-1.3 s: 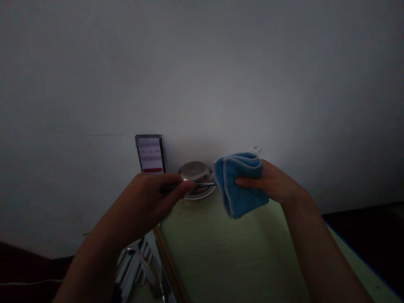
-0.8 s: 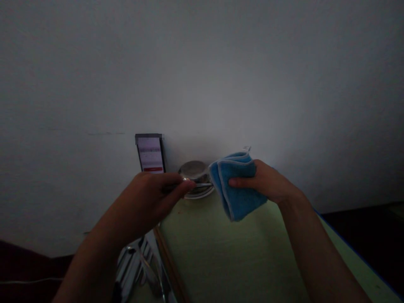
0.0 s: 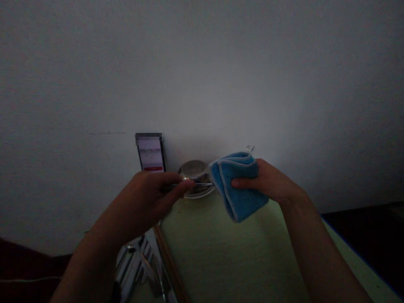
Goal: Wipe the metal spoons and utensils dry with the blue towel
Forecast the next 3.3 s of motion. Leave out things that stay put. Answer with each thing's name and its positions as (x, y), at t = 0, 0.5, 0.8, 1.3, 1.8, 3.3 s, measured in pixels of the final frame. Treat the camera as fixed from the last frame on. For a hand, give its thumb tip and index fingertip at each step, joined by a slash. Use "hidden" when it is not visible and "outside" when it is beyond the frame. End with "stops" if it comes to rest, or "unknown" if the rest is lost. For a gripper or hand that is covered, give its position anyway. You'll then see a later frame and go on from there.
blue towel: (239, 186) (239, 186) (238, 185) (238, 185) (237, 185) (236, 176)
metal spoon: (203, 184) (203, 184) (204, 184) (204, 184) (203, 184) (201, 175)
left hand: (193, 186)/(184, 197) (193, 186)/(185, 196) (194, 186)/(184, 198) (194, 186)/(185, 197) (195, 185)/(184, 199) (186, 178)/(179, 184)
right hand: (233, 186)/(228, 175) (233, 186)/(227, 174) (232, 186)/(227, 174) (232, 185)/(227, 174) (229, 187)/(227, 174) (233, 166)/(232, 159)

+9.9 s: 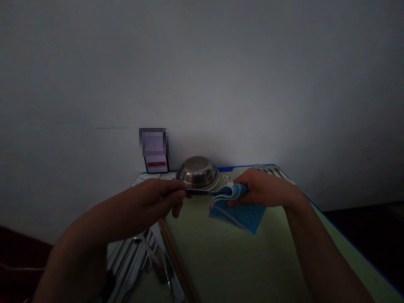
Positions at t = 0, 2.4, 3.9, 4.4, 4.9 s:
blue towel: (238, 209) (242, 178) (240, 184) (239, 184) (243, 164)
metal spoon: (202, 192) (207, 176) (203, 179) (204, 178) (208, 171)
left hand: (187, 196)/(185, 208) (194, 182)/(180, 198) unknown
right hand: (229, 207)/(237, 207) (237, 172)/(232, 171) (232, 178)/(230, 175) (233, 175)/(232, 178) (246, 150)/(239, 160)

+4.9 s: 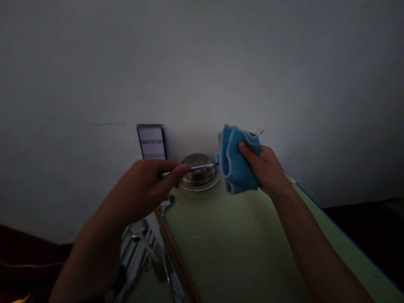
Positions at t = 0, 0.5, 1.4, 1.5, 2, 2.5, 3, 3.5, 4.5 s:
blue towel: (239, 159) (236, 151) (237, 149) (240, 148) (233, 157) (221, 199) (221, 210) (240, 216) (235, 203)
metal spoon: (204, 167) (203, 159) (203, 156) (208, 155) (221, 163) (214, 188) (213, 190) (208, 192) (207, 191)
right hand: (242, 146)/(235, 155) (241, 143)/(233, 141) (242, 143)/(236, 142) (240, 143)/(234, 139) (235, 146)/(226, 146) (210, 190)/(211, 190) (213, 200)/(212, 196) (230, 210)/(222, 204) (225, 191)/(228, 196)

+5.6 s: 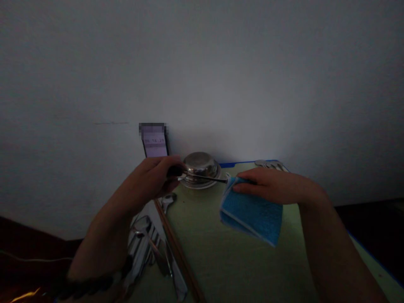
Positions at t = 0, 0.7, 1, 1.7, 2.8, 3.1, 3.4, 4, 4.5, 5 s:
blue towel: (251, 211) (256, 204) (255, 203) (249, 210) (252, 202) (249, 206) (251, 209) (249, 208) (249, 201) (244, 203)
metal spoon: (210, 178) (207, 173) (208, 174) (208, 178) (205, 177) (206, 181) (208, 180) (222, 182) stops
left hand: (181, 166)/(186, 174) (171, 162)/(174, 162) (175, 164)/(179, 168) (177, 156)/(181, 165) (167, 160)/(170, 169) (170, 160)/(175, 168) (176, 161)/(180, 169) (198, 163)/(202, 181) (200, 175)/(193, 190) (208, 182)/(205, 192)
right hand: (234, 189)/(239, 196) (239, 180)/(241, 186) (241, 182)/(245, 187) (234, 189)/(242, 197) (243, 187)/(251, 194) (239, 191)/(253, 199) (236, 191)/(243, 198) (234, 191)/(231, 188) (235, 183)/(233, 180) (231, 186)/(229, 185)

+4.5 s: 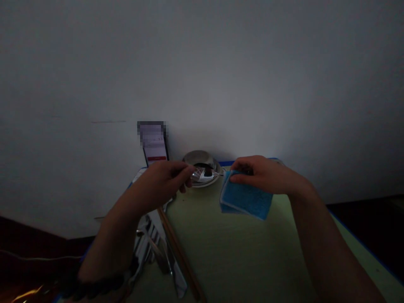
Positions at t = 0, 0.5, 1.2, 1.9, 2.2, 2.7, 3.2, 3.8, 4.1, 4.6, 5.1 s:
blue towel: (246, 196) (240, 198) (235, 199) (230, 175) (230, 149) (231, 144) (233, 141) (235, 181) (234, 173) (231, 178) (231, 174)
metal spoon: (221, 174) (218, 176) (217, 175) (244, 179) (241, 165) (220, 176) (222, 174) (225, 201) (223, 195) (220, 192) (220, 193)
left hand: (198, 171)/(191, 186) (205, 178)/(203, 188) (211, 180)/(203, 193) (202, 167)/(193, 182) (220, 200)/(214, 198) (219, 196)/(216, 209) (222, 189)/(215, 207) (224, 205)/(224, 206) (222, 199)/(223, 206) (218, 196)/(219, 204) (216, 198)/(219, 204)
right hand: (232, 179)/(230, 176) (227, 182)/(226, 181) (224, 179)/(221, 179) (233, 150)/(231, 153) (248, 135)/(244, 137) (248, 131)/(242, 129) (248, 128)/(234, 126) (240, 173)/(236, 172) (239, 169)/(235, 168) (232, 174)/(233, 166) (238, 168)/(233, 170)

